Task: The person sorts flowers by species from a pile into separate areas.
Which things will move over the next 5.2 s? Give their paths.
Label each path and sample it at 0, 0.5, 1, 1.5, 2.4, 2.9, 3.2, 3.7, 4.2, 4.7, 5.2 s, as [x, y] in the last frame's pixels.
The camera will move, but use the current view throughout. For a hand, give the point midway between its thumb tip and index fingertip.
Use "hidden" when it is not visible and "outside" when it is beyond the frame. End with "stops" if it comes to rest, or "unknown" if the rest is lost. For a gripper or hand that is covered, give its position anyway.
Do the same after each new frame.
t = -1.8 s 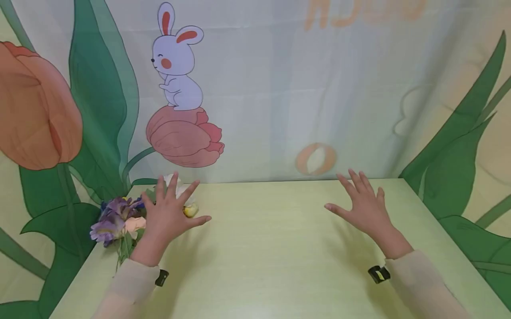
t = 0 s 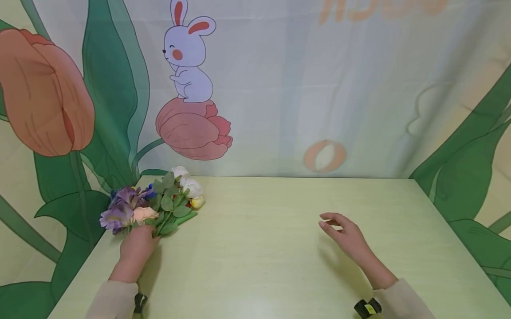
white rose: [188, 188] [193, 186] [198, 184] [203, 181] [220, 172] [244, 176] [256, 183] [262, 188] [266, 187] [287, 187] [333, 190]
right hand: [315, 213] [318, 214] [314, 209] [299, 201] [286, 196] [267, 198] [261, 201] [261, 204] [265, 203] [287, 203] [328, 203]

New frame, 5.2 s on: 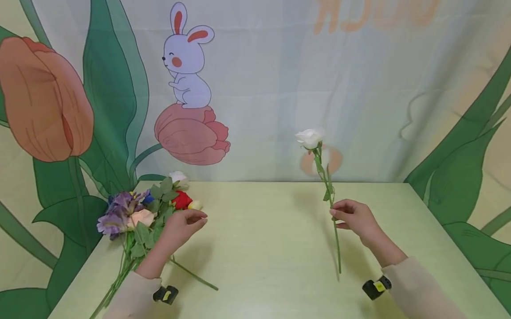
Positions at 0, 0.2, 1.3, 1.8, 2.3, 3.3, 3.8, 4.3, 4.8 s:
white rose: [329, 193] [345, 195] [402, 216] [419, 221] [423, 229] [420, 227] [422, 231] stops
peach rose: [148, 240] [148, 240] [148, 240] [148, 240] [148, 240] [162, 239] [152, 234] [162, 216] [175, 204]
left hand: [210, 215] [198, 218] [168, 246] [172, 249] [175, 256] [173, 240] [170, 232] [172, 215] [187, 202]
right hand: [324, 206] [339, 208] [400, 229] [412, 237] [414, 242] [410, 237] [408, 229] [397, 211] [361, 195]

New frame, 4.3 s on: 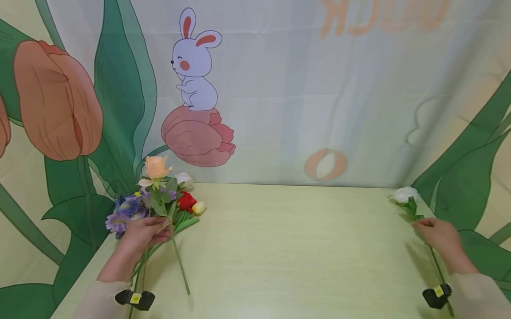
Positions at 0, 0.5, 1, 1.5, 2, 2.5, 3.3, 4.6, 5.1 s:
peach rose: [169, 214] [183, 200] [213, 191] [236, 187] [254, 190] [260, 191] [279, 196] [370, 213] [394, 227]
left hand: [176, 216] [191, 203] [216, 193] [237, 189] [253, 191] [258, 191] [249, 202] [168, 224] [157, 233]
right hand: [403, 217] [366, 200] [311, 197] [268, 205] [255, 207] [258, 208] [280, 211] [364, 224] [385, 237]

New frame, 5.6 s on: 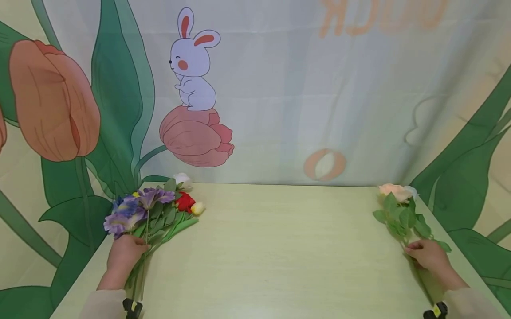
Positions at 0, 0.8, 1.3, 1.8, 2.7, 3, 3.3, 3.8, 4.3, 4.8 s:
purple iris: [147, 229] [145, 228] [148, 216] [183, 198] [242, 190] [251, 190] [258, 190] [259, 191] [280, 194] [310, 202]
left hand: [156, 239] [153, 238] [157, 226] [189, 211] [244, 202] [253, 202] [258, 202] [260, 202] [236, 207] [207, 216]
right hand: [395, 242] [399, 243] [396, 232] [349, 208] [271, 208] [261, 210] [257, 212] [260, 212] [281, 213] [306, 217]

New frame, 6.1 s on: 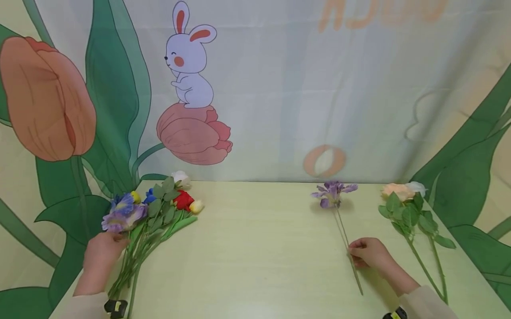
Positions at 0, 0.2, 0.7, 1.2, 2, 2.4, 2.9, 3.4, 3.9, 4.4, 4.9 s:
light purple iris: [123, 221] [123, 221] [123, 221] [125, 224] [124, 222] [140, 209] [195, 198] [228, 197] [251, 199] [257, 199] [277, 202]
left hand: [137, 233] [135, 238] [138, 245] [134, 250] [134, 230] [151, 218] [200, 209] [232, 207] [252, 208] [258, 207] [244, 208]
right hand: [342, 243] [341, 244] [340, 246] [341, 248] [347, 227] [332, 219] [304, 213] [275, 217] [255, 220] [258, 221] [278, 221]

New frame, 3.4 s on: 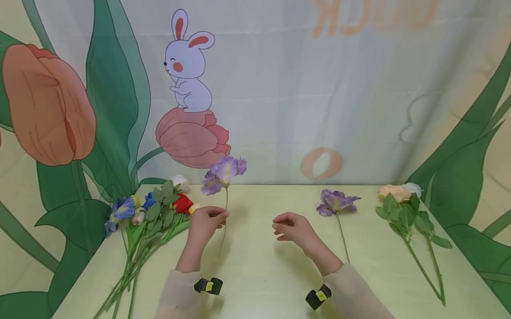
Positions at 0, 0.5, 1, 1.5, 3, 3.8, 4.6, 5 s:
light purple iris: [227, 198] [249, 201] [255, 200] [275, 203] [328, 229] [331, 235] [325, 228] [325, 228]
pale yellow tulip: [193, 209] [193, 209] [193, 209] [193, 209] [193, 209] [193, 209] [174, 226] [181, 217]
left hand: [231, 209] [251, 210] [257, 209] [243, 211] [160, 246] [155, 246] [157, 242] [180, 225]
right hand: [273, 219] [254, 222] [257, 223] [277, 223] [330, 248] [332, 251] [331, 238] [318, 224]

